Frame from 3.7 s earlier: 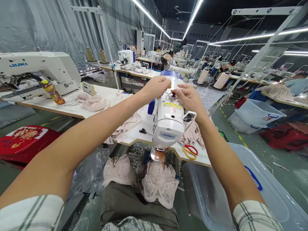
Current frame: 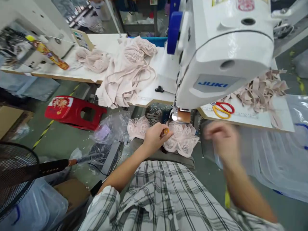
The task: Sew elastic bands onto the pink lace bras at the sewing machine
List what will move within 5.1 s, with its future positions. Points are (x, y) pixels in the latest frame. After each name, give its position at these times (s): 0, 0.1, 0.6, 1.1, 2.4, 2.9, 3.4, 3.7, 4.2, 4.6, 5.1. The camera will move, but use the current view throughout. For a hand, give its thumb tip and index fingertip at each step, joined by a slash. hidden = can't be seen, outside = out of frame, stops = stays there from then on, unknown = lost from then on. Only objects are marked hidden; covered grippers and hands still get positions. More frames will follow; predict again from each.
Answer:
small yellow bobbin: (165, 132) (172, 135) (180, 138) hidden (178, 139) (175, 139) hidden hidden hidden hidden (179, 142)
left hand: (172, 131)/(168, 131) (178, 135)/(173, 134) (173, 131)/(176, 127) (178, 131)/(180, 127) (180, 136)/(178, 135) (179, 134)/(180, 126) (189, 145)/(192, 131) (186, 145)/(189, 132) (185, 147)/(187, 133) (183, 145)/(187, 127) (183, 146)/(186, 128)
right hand: (193, 134)/(191, 133) (185, 139)/(183, 136) (180, 137)/(178, 137) (176, 136)/(175, 135) (195, 106)/(190, 109) unknown

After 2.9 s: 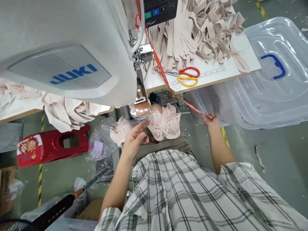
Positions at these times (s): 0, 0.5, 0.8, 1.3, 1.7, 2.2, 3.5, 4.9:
left hand: (145, 132)/(146, 120) (158, 140)/(159, 122) (156, 141)/(157, 123) (156, 143)/(157, 125) (153, 143)/(149, 121) (153, 144)/(151, 122) (151, 138)/(150, 134) (151, 138)/(150, 135)

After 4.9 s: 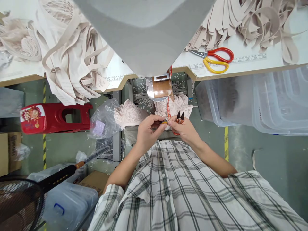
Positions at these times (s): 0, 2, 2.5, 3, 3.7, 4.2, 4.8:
pink lace bra: (175, 107) (175, 107) (175, 107) (175, 107) (183, 112) (177, 119) (175, 122)

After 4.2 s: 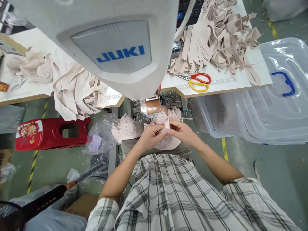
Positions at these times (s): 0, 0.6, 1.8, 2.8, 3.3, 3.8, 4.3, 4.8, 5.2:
pink lace bra: (166, 132) (167, 134) (157, 127) (157, 125) (160, 125) (160, 123) (164, 121) stops
left hand: (170, 130)/(161, 138) (158, 129)/(156, 132) (141, 110)/(148, 110) (140, 113)/(145, 109) (143, 113)/(149, 110) (139, 114)/(140, 107) (159, 118)/(154, 104) (154, 116)/(153, 105) (153, 116)/(153, 104)
right hand: (166, 129)/(162, 127) (161, 110)/(157, 104) unknown

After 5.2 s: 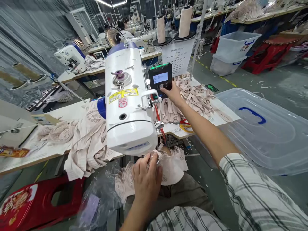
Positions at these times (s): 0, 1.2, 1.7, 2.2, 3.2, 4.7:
pink lace bra: (168, 167) (162, 166) (164, 164) (165, 165) (156, 165) (160, 183)
left hand: (156, 165)/(155, 155) (158, 166)/(155, 154) (159, 165)/(156, 153) (158, 165)/(154, 154) (143, 165)/(142, 162) (70, 166)/(81, 166)

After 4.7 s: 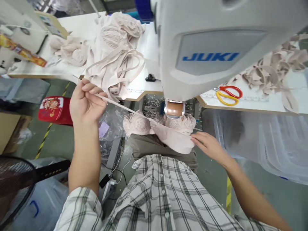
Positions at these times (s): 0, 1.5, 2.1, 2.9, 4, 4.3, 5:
pink lace bra: (174, 135) (163, 127) (167, 128) (168, 124) (174, 126) (175, 126) (180, 125)
left hand: (82, 81)/(95, 84) (171, 132)/(177, 127) (170, 141)/(161, 147) (174, 129)/(172, 136) (176, 131)/(173, 134) (181, 135)/(179, 136) (182, 130)/(176, 132)
right hand: (190, 138)/(189, 142) (174, 123)/(176, 125) (170, 141)/(172, 140) (175, 130)/(173, 131) (184, 132)/(182, 129) (184, 134)/(187, 133) (181, 131)/(181, 135)

